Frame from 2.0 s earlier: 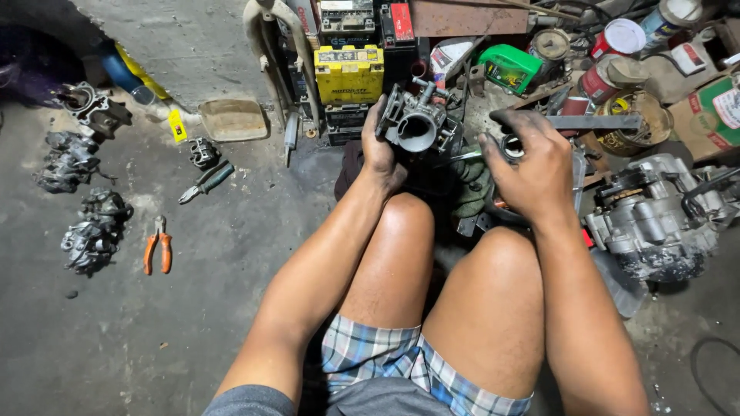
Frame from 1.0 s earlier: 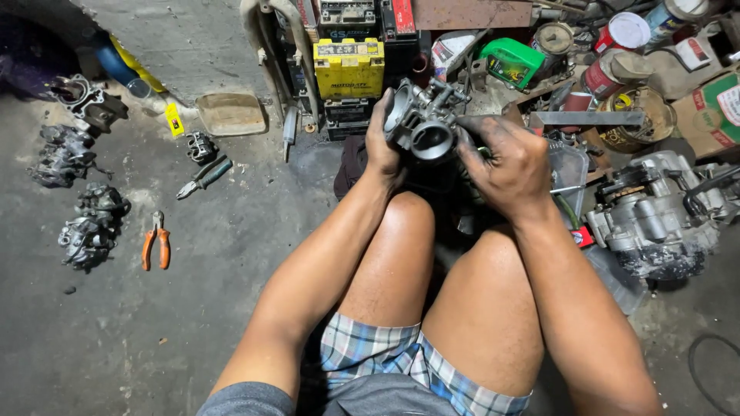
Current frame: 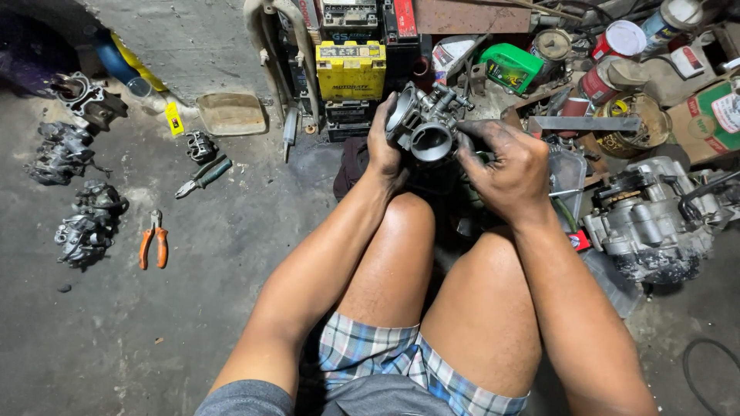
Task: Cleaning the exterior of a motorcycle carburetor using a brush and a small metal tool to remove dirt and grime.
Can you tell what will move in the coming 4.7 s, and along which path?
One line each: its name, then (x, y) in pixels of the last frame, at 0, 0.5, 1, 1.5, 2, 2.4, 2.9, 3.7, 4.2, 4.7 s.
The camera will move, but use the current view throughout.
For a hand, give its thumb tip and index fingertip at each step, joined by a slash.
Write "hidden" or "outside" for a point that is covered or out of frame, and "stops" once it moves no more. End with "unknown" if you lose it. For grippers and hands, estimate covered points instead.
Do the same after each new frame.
grimy green toothbrush: hidden hidden hidden hidden hidden hidden hidden (525, 127) (492, 131) (501, 132)
left hand: (381, 97)/(399, 97) (382, 98)/(401, 99) (383, 98)/(399, 99) (385, 98)/(402, 99) (386, 96)/(406, 94) (377, 95)/(396, 91) (370, 92)/(391, 89) (391, 89)/(411, 81) (409, 91)/(419, 98) (410, 92)/(421, 106)
right hand: (461, 133)/(459, 132) (456, 137)/(463, 135) (462, 134)/(463, 133) (464, 135)/(465, 133) (490, 128)/(485, 127) (473, 165)/(482, 135) (465, 167)/(463, 148) (536, 137)/(547, 126) (511, 146)/(511, 143) (522, 146)/(518, 147)

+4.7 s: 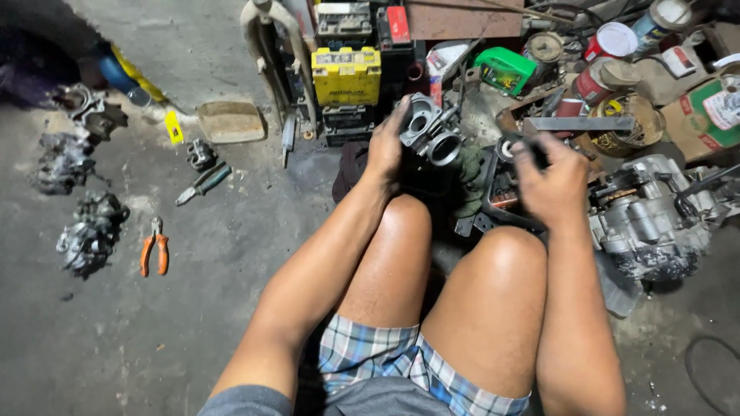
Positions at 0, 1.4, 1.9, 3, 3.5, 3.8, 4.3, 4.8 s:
grimy green toothbrush: (499, 136) (487, 141) (487, 142) (491, 147) (530, 129) (500, 166) (477, 174) (468, 184)
left hand: (409, 97)/(421, 111) (407, 100)/(417, 113) (414, 100)/(420, 114) (430, 106)/(411, 113) stops
right hand: (520, 150)/(516, 150) (505, 157)/(508, 156) (505, 157)/(510, 156) (511, 161)/(514, 161) (543, 158)/(543, 156) (507, 181)/(511, 178) (478, 180)/(489, 176) (486, 169)/(493, 160)

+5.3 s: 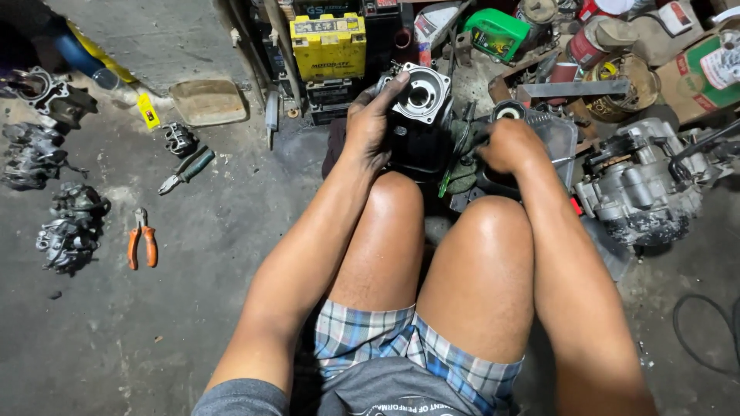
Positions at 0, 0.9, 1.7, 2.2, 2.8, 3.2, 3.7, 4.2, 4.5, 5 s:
metal carburetor body: (417, 95) (411, 96) (418, 93) (441, 94) (433, 104) (441, 102) (454, 106) (514, 120) (512, 121) (483, 112)
left hand: (399, 82)/(403, 82) (400, 72)/(389, 85) (407, 70)/(395, 81) (436, 104)/(411, 62) (435, 90)/(426, 96) (430, 95)/(415, 82) (454, 103)/(442, 81) (526, 119)/(499, 98) (516, 113)/(493, 97) (486, 111)/(463, 92)
right hand: (484, 153)/(490, 138) (469, 169)/(480, 160) (467, 103)/(461, 112) (459, 131)/(484, 86) (447, 149)/(470, 86) (459, 143)/(477, 76) (548, 119)/(557, 86) (559, 137)/(561, 127) (544, 164)/(541, 141) (521, 156)/(525, 146)

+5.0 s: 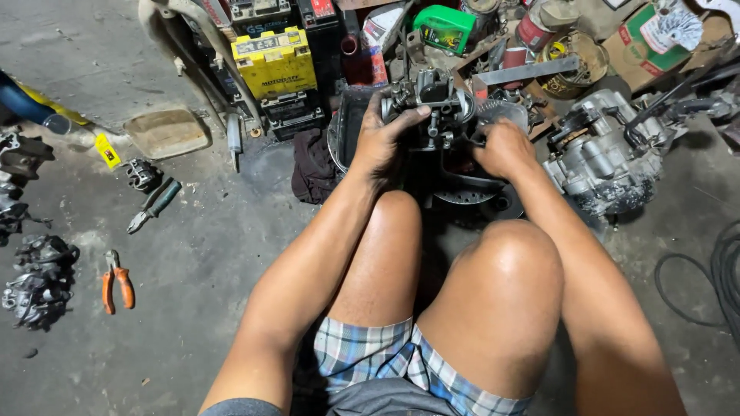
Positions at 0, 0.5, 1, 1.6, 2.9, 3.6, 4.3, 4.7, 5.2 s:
metal carburetor body: (427, 112) (424, 124) (431, 131) (460, 132) (480, 145) (477, 150) (476, 152) (470, 146) (470, 146)
square metal carburetor float bowl: hidden hidden (482, 136) (506, 125) (528, 121) (523, 125) (520, 125) (490, 91) (384, 87)
left hand: (428, 111)/(406, 96) (445, 119)/(411, 103) (436, 123)/(407, 107) (461, 126)/(433, 114) (473, 175)/(455, 116) (472, 179)/(452, 119) (479, 182)/(452, 114) (409, 72)/(426, 92) (377, 78)/(370, 97)
right hand: (479, 149)/(482, 138) (478, 137)/(484, 131) (493, 136)/(496, 129) (516, 113)/(512, 120) (566, 106)/(552, 113) (561, 110)/(545, 118) (555, 110)/(541, 120) (507, 71)/(503, 83) (421, 104)/(432, 100)

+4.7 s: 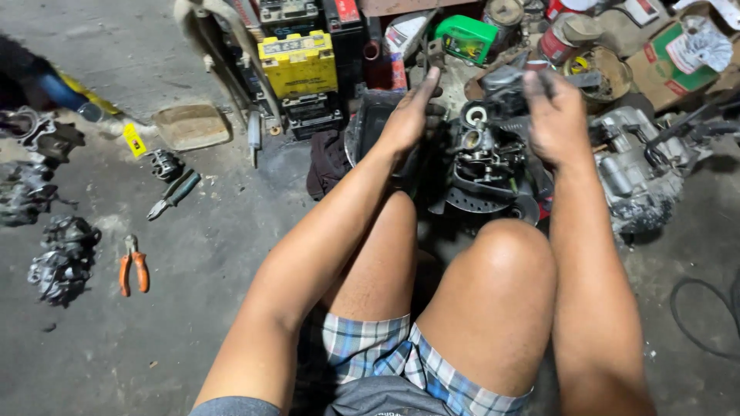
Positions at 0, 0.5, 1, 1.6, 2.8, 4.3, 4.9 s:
grimy green toothbrush: hidden (424, 168) (424, 168) (425, 165) (417, 147) (423, 119) (439, 117)
square metal carburetor float bowl: (509, 97) (403, 90) (382, 88) (379, 86) (363, 81) (380, 93) (397, 80)
left hand: (430, 75)/(445, 95) (397, 80)/(388, 99) (374, 67)/(379, 79) (358, 58)/(377, 67) (370, 57)/(368, 57) (341, 51)/(351, 49) (395, 72)/(398, 65)
right hand: (527, 77)/(523, 89) (438, 108)/(450, 104) (447, 139)/(450, 138) (445, 141)/(447, 139) (437, 128)/(430, 120) (445, 138)/(441, 117) (445, 125)/(437, 107)

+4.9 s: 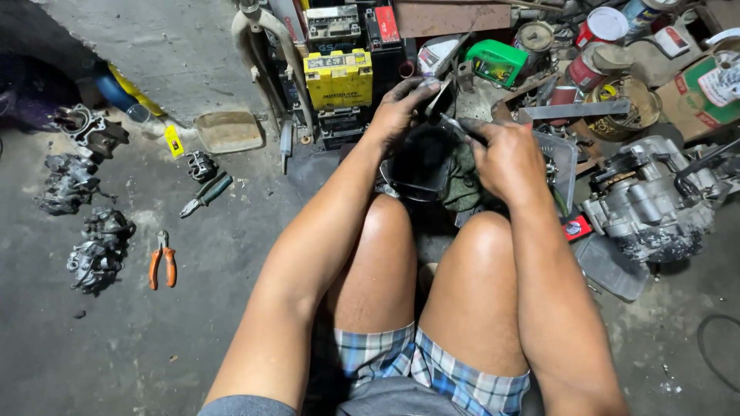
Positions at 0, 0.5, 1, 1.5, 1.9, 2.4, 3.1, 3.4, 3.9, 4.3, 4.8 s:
grimy green toothbrush: (472, 135) (467, 133) (468, 121) (468, 123) (458, 127) (463, 125) (466, 122) (461, 127) (449, 127) stops
square metal carburetor float bowl: (430, 97) (422, 96) (421, 88) (424, 96) (427, 93) (425, 91) (422, 95) (420, 93) (417, 89) (416, 86) (425, 89)
left hand: (430, 89)/(433, 82) (423, 79)/(418, 77) (419, 71)/(421, 80) (414, 69)/(419, 73) (426, 62)/(425, 79) (422, 67)/(416, 82) (412, 70)/(412, 83) (408, 70)/(405, 82) (407, 72)/(406, 82) (404, 64)/(407, 77) (409, 71)/(415, 71)
right hand: (476, 144)/(470, 125) (471, 143)/(466, 130) (476, 136)/(473, 123) (472, 135)/(466, 120) (465, 143)/(458, 129) (470, 141)/(466, 127) (473, 136)/(470, 126) (467, 140)/(465, 129) (463, 147)/(458, 132) (459, 141)/(452, 127) (460, 137)/(456, 127)

